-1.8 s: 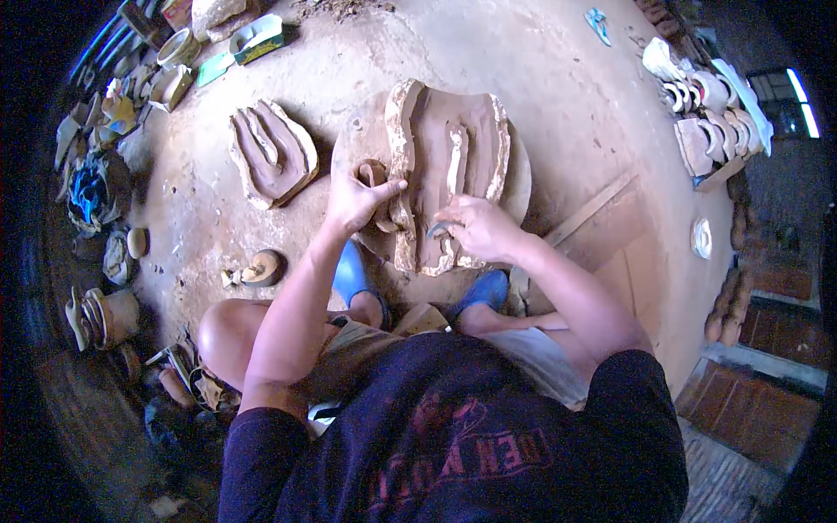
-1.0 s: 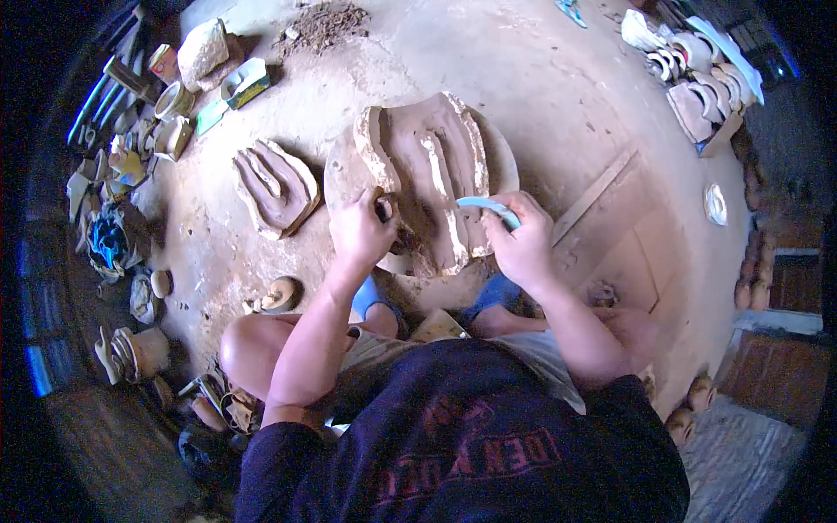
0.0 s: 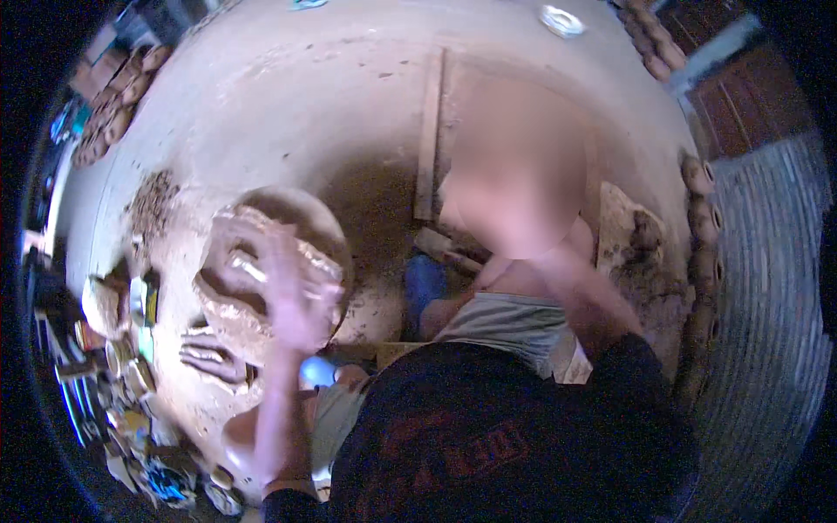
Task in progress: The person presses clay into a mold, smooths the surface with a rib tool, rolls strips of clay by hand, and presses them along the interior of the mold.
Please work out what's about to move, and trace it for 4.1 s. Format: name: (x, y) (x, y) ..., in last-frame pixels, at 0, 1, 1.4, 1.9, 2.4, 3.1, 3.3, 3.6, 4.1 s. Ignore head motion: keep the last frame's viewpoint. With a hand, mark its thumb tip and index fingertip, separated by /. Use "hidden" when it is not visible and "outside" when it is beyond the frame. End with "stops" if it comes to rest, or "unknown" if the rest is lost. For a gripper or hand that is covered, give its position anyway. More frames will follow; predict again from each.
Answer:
round turntable: (280, 265) (276, 282) stops
left hand: (340, 286)/(287, 232) (208, 251)/(207, 259) (182, 284)/(185, 287) (184, 322)/(192, 322) (190, 315)/(215, 327) (186, 328)/(198, 325) (174, 333)/(188, 335) (145, 320)/(162, 303) (220, 260)/(245, 220)
right hand: (463, 187)/(457, 178) (629, 376)/(634, 383) (623, 372)/(627, 379) (528, 211)/(542, 218) (514, 204)/(525, 205) (510, 188)/(515, 196) (505, 190)/(514, 200) (513, 113)/(509, 128) (246, 307)/(251, 225)

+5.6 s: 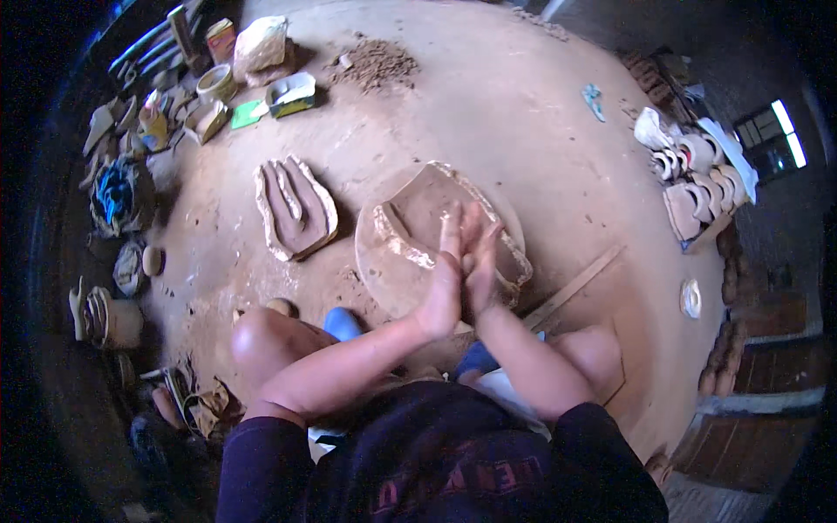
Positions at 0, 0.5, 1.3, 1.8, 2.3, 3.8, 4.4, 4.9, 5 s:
large clay-lined plaster mold: (442, 222) (448, 238) (449, 240) (448, 244) (445, 247) (446, 248) (448, 232) stops
hand-rolled strip of brown clay: hidden (387, 220) (401, 229) (413, 236) hidden hidden (456, 260) (497, 232) (528, 221)
left hand: (454, 252)/(456, 206) (371, 216)/(377, 218) (382, 214)/(371, 206) (384, 206)/(374, 197) (384, 201)/(376, 193) (384, 202)/(378, 196) (447, 233)/(465, 228) (454, 287)/(446, 239) (416, 236)/(421, 216)
right hand: (499, 229)/(462, 212) (417, 203)/(413, 198) (440, 250)/(429, 241) (458, 284)/(447, 272) (476, 313)/(459, 294) (493, 336)/(480, 313) (460, 271)/(461, 256) (503, 215)/(489, 229) (532, 204)/(515, 223)

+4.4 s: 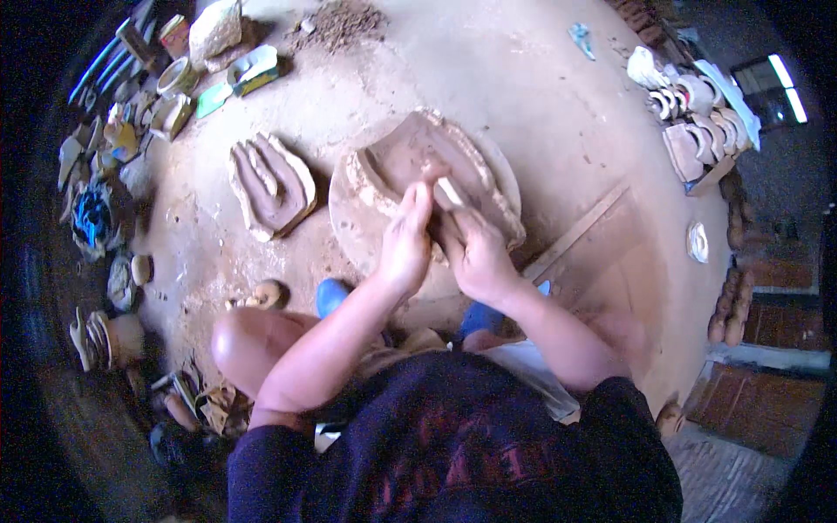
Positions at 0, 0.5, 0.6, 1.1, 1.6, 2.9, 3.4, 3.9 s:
large clay-lined plaster mold: (432, 173) (432, 173) (432, 173) (432, 173) (432, 173) (432, 173) (432, 173) (433, 190)
hand-rolled strip of brown clay: (435, 216) (480, 179) (515, 163) hidden hidden (434, 197) (391, 183) (359, 173)
left hand: (420, 186)/(442, 178) (434, 248)/(421, 193) (382, 195)/(391, 171) (373, 167)/(408, 145) (371, 199)/(409, 131) (433, 166)/(406, 125) (400, 154)/(380, 122) (319, 154)/(302, 145)
right hand: (443, 228)/(442, 210) (484, 159)/(470, 176) (519, 142)/(500, 166) (393, 236)/(402, 142) (411, 187)/(416, 141) (462, 155)/(416, 143) (446, 146)/(412, 135) (364, 167)/(367, 151)

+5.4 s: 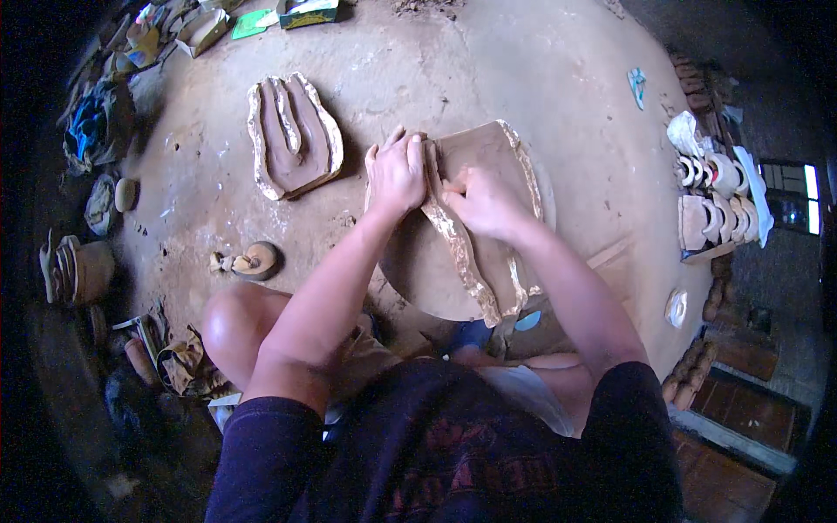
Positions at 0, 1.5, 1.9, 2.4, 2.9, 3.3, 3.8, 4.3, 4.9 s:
hand-rolled strip of brown clay: (435, 180) (451, 208) (452, 209) (445, 211) (449, 216) (453, 218) (450, 221) (446, 221) (448, 228)
right hand: (445, 191)/(456, 202) (469, 254)/(474, 243) (471, 267)/(475, 254) (471, 277)/(473, 264) (478, 283)/(477, 271) (484, 290)/(483, 277) (488, 297)/(490, 285) (491, 302)/(491, 290) (492, 318)/(494, 306)

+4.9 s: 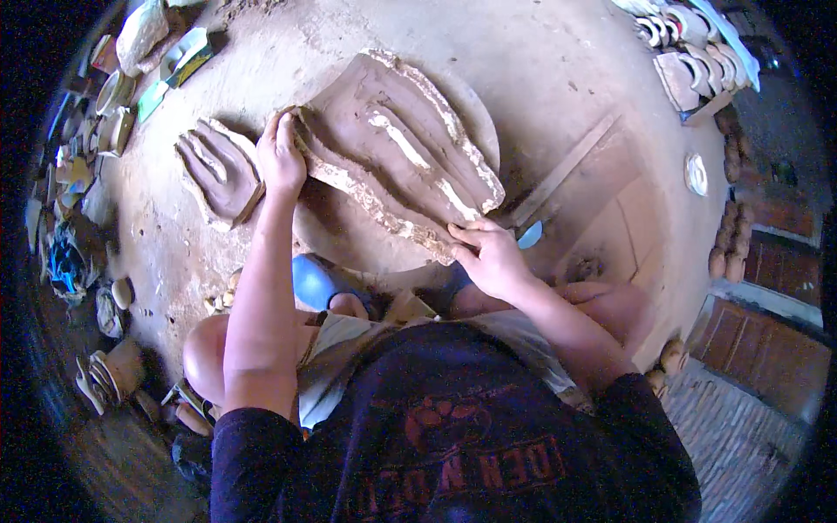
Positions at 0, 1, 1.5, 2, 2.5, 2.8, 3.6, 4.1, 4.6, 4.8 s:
large clay-lined plaster mold: (398, 149) (368, 141) (390, 152) (384, 152) (383, 149) (387, 146) (383, 161) (383, 161) (382, 150) (380, 150)
hand-rolled strip of brown clay: (366, 175) (394, 149) (283, 111) (285, 108) (280, 106) (281, 106) (383, 116) (262, 118) (306, 131) (303, 132)
left hand: (286, 117)/(294, 110) (389, 137)/(403, 153) (293, 113)/(285, 112) (293, 117)/(293, 107) (287, 111)/(281, 104) (286, 111)/(281, 104) (381, 124)/(387, 135) (269, 111)/(279, 115) (325, 139)/(307, 129) (323, 140)/(303, 128)
right hand: (454, 248)/(454, 234) (395, 157)/(403, 147) (330, 101)/(337, 93) (332, 137)/(342, 134) (383, 164)/(378, 149) (395, 199)/(382, 158) (385, 138)/(379, 114) (392, 165)/(393, 155) (386, 185)/(384, 174) (404, 218)/(394, 199)

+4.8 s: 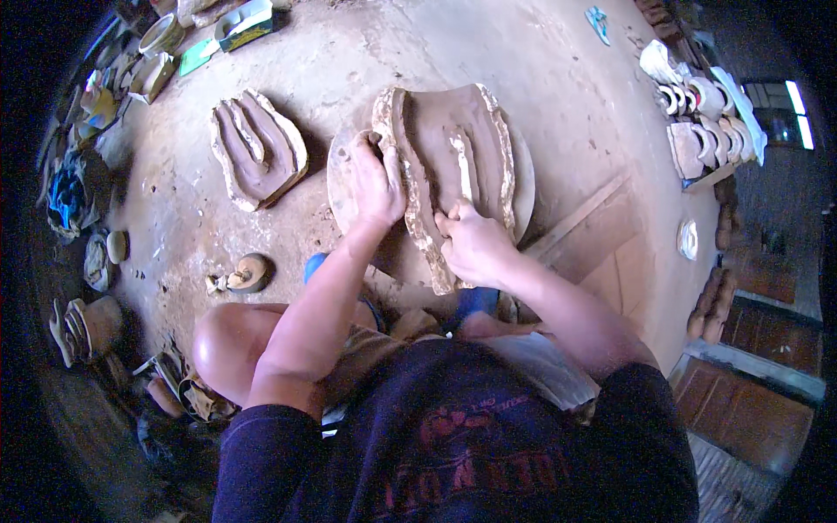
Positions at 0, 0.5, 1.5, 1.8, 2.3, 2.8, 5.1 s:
light blue rib tool: (534, 277) (534, 277) (534, 277) (534, 277) (534, 277) (534, 277) (568, 192)
hand-rolled strip of brown clay: (373, 137) (369, 138) (361, 162) (330, 111) (329, 146) (338, 184) (364, 188)
left hand: (392, 150)/(372, 133) (388, 149)/(372, 134) (386, 163)/(348, 148) (348, 117)/(336, 108) (343, 155)/(331, 140) (354, 194)/(338, 174) (382, 191)/(367, 180)
right hand: (451, 241)/(442, 221) (468, 295)/(456, 250) (486, 286)/(489, 280) (493, 280)/(499, 257) (464, 271)/(468, 227) (440, 256)/(442, 211) (564, 192)/(568, 187)

